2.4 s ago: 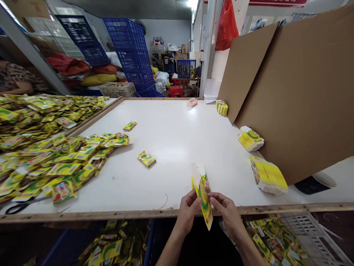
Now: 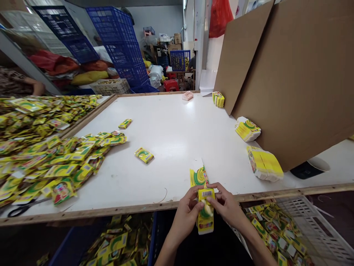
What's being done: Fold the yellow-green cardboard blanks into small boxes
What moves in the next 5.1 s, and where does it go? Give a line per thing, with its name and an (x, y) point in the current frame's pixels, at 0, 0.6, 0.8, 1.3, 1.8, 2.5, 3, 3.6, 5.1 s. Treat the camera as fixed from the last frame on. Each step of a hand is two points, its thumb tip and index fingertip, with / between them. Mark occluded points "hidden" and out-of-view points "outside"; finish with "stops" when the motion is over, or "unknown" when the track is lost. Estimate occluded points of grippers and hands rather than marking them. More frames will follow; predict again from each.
yellow-green cardboard box blank: (199, 177) (199, 179) (199, 179) (202, 182) (203, 195) (210, 210) (217, 219) (211, 215) hidden
yellow-green cardboard box blank: hidden hidden hidden hidden hidden (199, 179) (199, 179) (199, 179) (204, 189)
left hand: (205, 203)/(205, 187) (209, 198)/(207, 182) (209, 204)/(209, 186) (196, 187)/(193, 179) (201, 194)/(204, 185) (207, 206)/(203, 187) (215, 217)/(212, 192) (212, 212)/(211, 191) (200, 189)/(202, 181)
right hand: (208, 197)/(205, 188) (251, 200)/(250, 199) (223, 192)/(222, 189) (210, 186)/(211, 185) (209, 197)/(208, 197) (215, 197)/(211, 185) (221, 194)/(216, 182) (212, 205)/(210, 193) (213, 186)/(212, 183)

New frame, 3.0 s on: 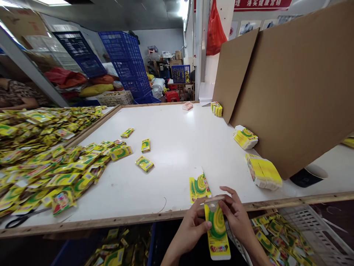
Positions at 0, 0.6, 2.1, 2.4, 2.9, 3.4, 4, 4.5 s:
yellow-green cardboard box blank: (199, 187) (199, 187) (203, 196) (199, 202) (201, 198) (207, 218) (210, 223) (209, 219)
left hand: (214, 225)/(212, 200) (211, 221)/(211, 199) (200, 197)/(202, 189) (196, 203)/(203, 193) (198, 198)/(189, 185) (205, 217)/(201, 199) (210, 223)/(205, 195) (209, 218)/(208, 198)
right hand: (221, 201)/(216, 190) (212, 214)/(210, 201) (213, 194)/(213, 191) (207, 203)/(205, 200) (207, 201)/(209, 198) (213, 206)/(209, 192) (214, 203)/(209, 189) (210, 209)/(208, 199)

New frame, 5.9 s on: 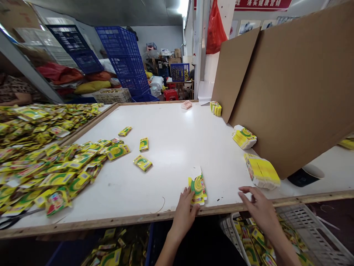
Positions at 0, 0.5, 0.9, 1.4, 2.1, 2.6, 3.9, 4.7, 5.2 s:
yellow-green cardboard box blank: (197, 189) (200, 190) (201, 201) (200, 203) (204, 212) (205, 206) (210, 223) (208, 216) (206, 216)
left hand: (198, 204)/(197, 190) (197, 198)/(196, 191) (195, 199)/(201, 195) (196, 201)/(201, 191) (205, 207)/(210, 199) (203, 203)/(202, 198) (208, 218)/(202, 192) (206, 211)/(204, 193) (205, 212)/(203, 194)
right hand: (240, 192)/(238, 189) (209, 188)/(210, 189) (207, 200)/(205, 198) (208, 199)/(206, 199) (218, 197)/(216, 198) (209, 201)/(211, 210) (216, 199)/(214, 186) (208, 205)/(208, 195) (209, 204)/(208, 194)

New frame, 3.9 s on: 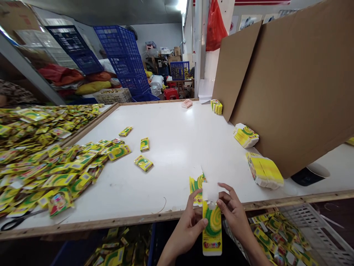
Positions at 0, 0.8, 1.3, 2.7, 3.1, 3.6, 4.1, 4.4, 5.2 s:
yellow-green cardboard box blank: (212, 225) (210, 218) (208, 218) hidden hidden hidden hidden hidden hidden
yellow-green cardboard box blank: (197, 187) (197, 187) (197, 187) (198, 198) (202, 202) (204, 201) (213, 223) (212, 223) (210, 216)
left hand: (210, 220)/(204, 192) (208, 212)/(206, 194) (207, 214)/(205, 195) (194, 196)/(198, 191) (199, 203)/(204, 194) (201, 200)/(191, 183) (208, 219)/(201, 204) (209, 217)/(202, 191) (208, 213)/(206, 194)
right hand: (218, 200)/(215, 186) (210, 205)/(210, 195) (211, 205)/(209, 195) (206, 196)/(208, 195) (207, 202)/(206, 202) (208, 201)/(210, 187) (212, 200)/(211, 205) (215, 199)/(211, 194) (210, 211)/(208, 198)

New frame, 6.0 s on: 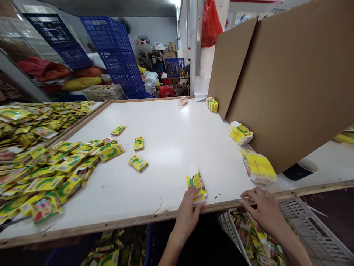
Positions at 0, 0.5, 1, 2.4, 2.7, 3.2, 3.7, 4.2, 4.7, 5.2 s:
yellow-green cardboard box blank: (196, 186) (197, 187) (196, 187) (201, 195) (203, 210) (196, 198) (201, 200) (205, 208) (211, 221) (208, 215)
left hand: (203, 203)/(201, 189) (202, 209)/(204, 194) (203, 208)/(205, 197) (197, 199)/(199, 189) (198, 220)/(208, 200) (194, 197)/(197, 194) (197, 199)/(187, 188) (203, 210)/(196, 189) (208, 218)/(203, 203) (207, 210)/(204, 194)
right hand: (241, 200)/(241, 200) (204, 193)/(202, 190) (206, 194)/(204, 189) (206, 198)/(201, 199) (207, 205)/(197, 206) (202, 203)/(199, 209) (208, 198)/(207, 188) (209, 201)/(206, 185) (211, 198)/(208, 204) (216, 198)/(207, 194)

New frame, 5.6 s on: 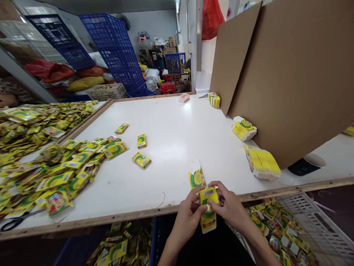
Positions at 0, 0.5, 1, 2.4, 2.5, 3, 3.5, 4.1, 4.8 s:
yellow-green cardboard box blank: (197, 179) (197, 179) (198, 181) (196, 189) (199, 190) (205, 211) (209, 212) (208, 209) (236, 215)
left hand: (209, 206)/(207, 188) (212, 206)/(209, 189) (203, 198)/(202, 184) (196, 189)/(198, 185) (197, 190)/(193, 180) (203, 203)/(201, 189) (208, 208)/(204, 186) (206, 204)/(205, 185) (210, 200)/(209, 186)
right hand: (210, 201)/(208, 188) (215, 192)/(212, 191) (215, 188)/(216, 183) (204, 194)/(205, 199) (205, 193)/(206, 196) (210, 195)/(206, 194) (214, 191)/(208, 184) (209, 200)/(206, 188) (231, 194)/(228, 195)

